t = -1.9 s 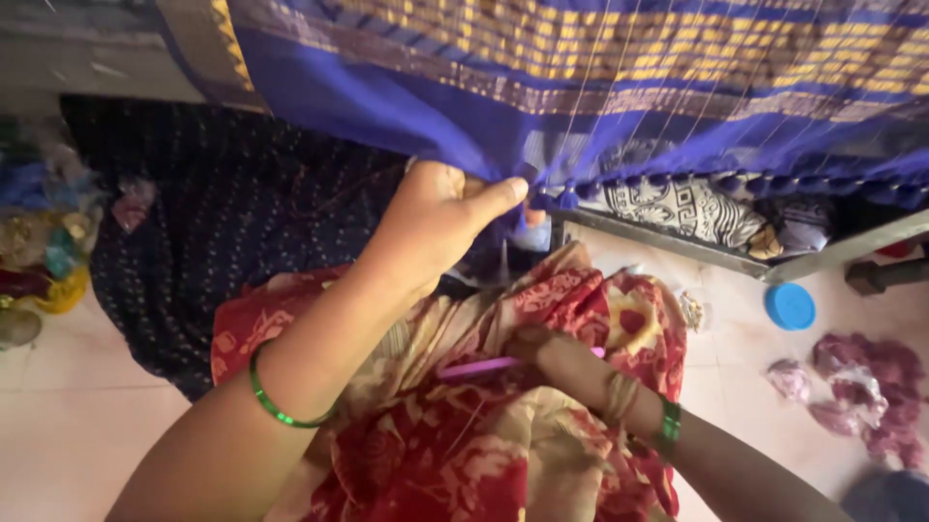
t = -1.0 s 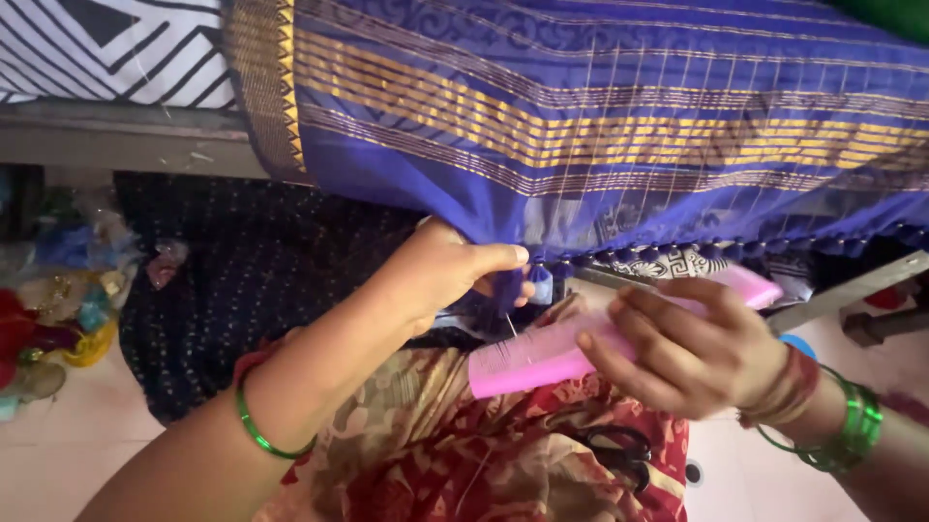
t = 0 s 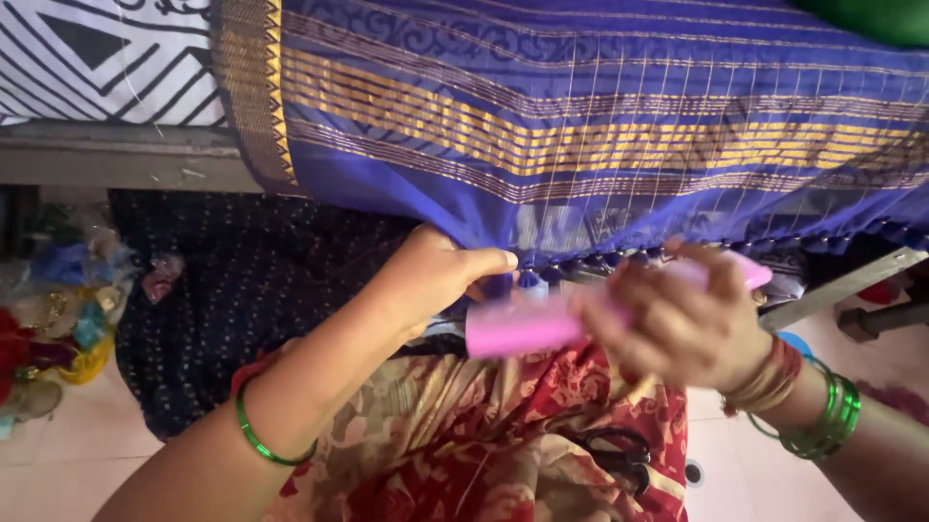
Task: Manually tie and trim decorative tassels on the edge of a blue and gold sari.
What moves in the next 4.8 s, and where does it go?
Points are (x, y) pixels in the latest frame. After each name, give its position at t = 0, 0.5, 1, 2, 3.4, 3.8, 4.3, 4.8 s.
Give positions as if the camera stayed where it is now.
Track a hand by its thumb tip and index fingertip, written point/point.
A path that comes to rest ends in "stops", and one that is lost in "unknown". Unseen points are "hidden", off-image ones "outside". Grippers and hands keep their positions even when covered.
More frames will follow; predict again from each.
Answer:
pink comb: (607, 309) (553, 405) (510, 436) stops
blue and gold sari: (573, 133) (572, 135) (571, 137) (575, 137) (570, 154) (555, 147) (560, 144) (562, 152)
thin blue thread: hidden hidden hidden hidden (526, 339) (521, 335) (614, 318) hidden
left hand: (509, 263)/(513, 255) (503, 264)/(510, 276) (493, 314)/(504, 313) (502, 283)/(500, 276) (524, 293)/(525, 295) (510, 281)/(515, 284) (506, 287)/(510, 290) (505, 302)/(513, 293)
right hand: (585, 320)/(575, 301) (568, 426)/(546, 412) (516, 269)/(496, 273) (513, 294)/(502, 299) (552, 355)/(547, 349) (546, 344)/(539, 340) (676, 325)/(672, 319) (516, 367)/(494, 310)

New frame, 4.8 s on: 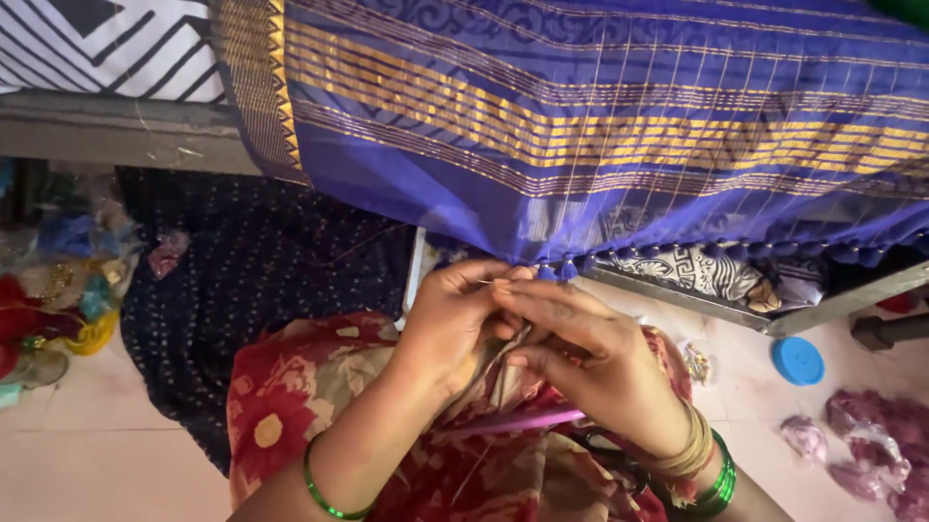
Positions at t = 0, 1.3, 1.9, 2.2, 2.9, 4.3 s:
blue and gold sari: (581, 130) (594, 118) (603, 102) (613, 111) (608, 119) (625, 115)
thin blue thread: hidden (555, 272) (488, 253) (496, 266) (515, 297) hidden
left hand: (512, 288)/(520, 278) (531, 294)/(531, 296) (501, 269)/(505, 257) (508, 276)/(502, 255) (497, 291)/(494, 282) (488, 273)/(483, 268)
right hand: (519, 357)/(499, 297) (586, 282)/(571, 265) (493, 240)/(479, 241) (514, 240)/(496, 236) (563, 319)/(527, 298) (498, 257)/(481, 245)

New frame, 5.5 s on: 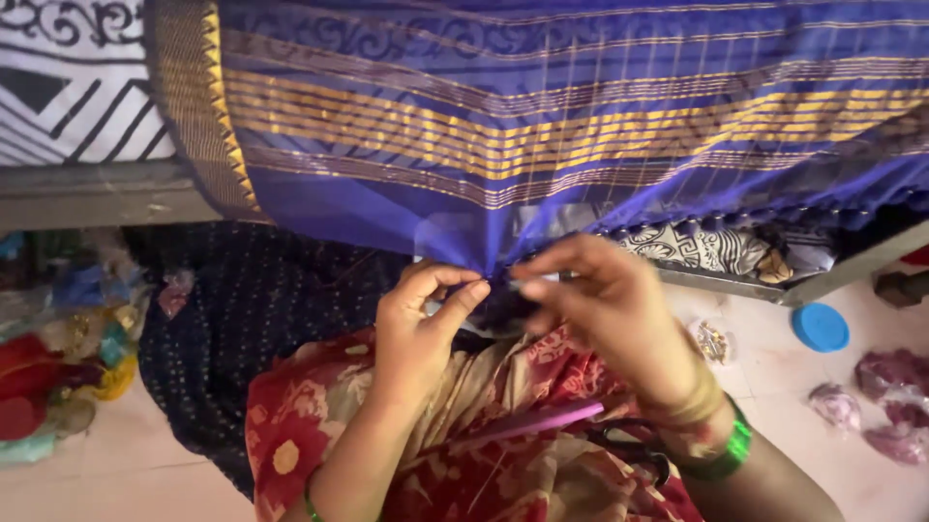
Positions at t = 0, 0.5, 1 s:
right hand: (540, 283)/(539, 267) (503, 281)/(500, 286) (506, 281)/(504, 285)

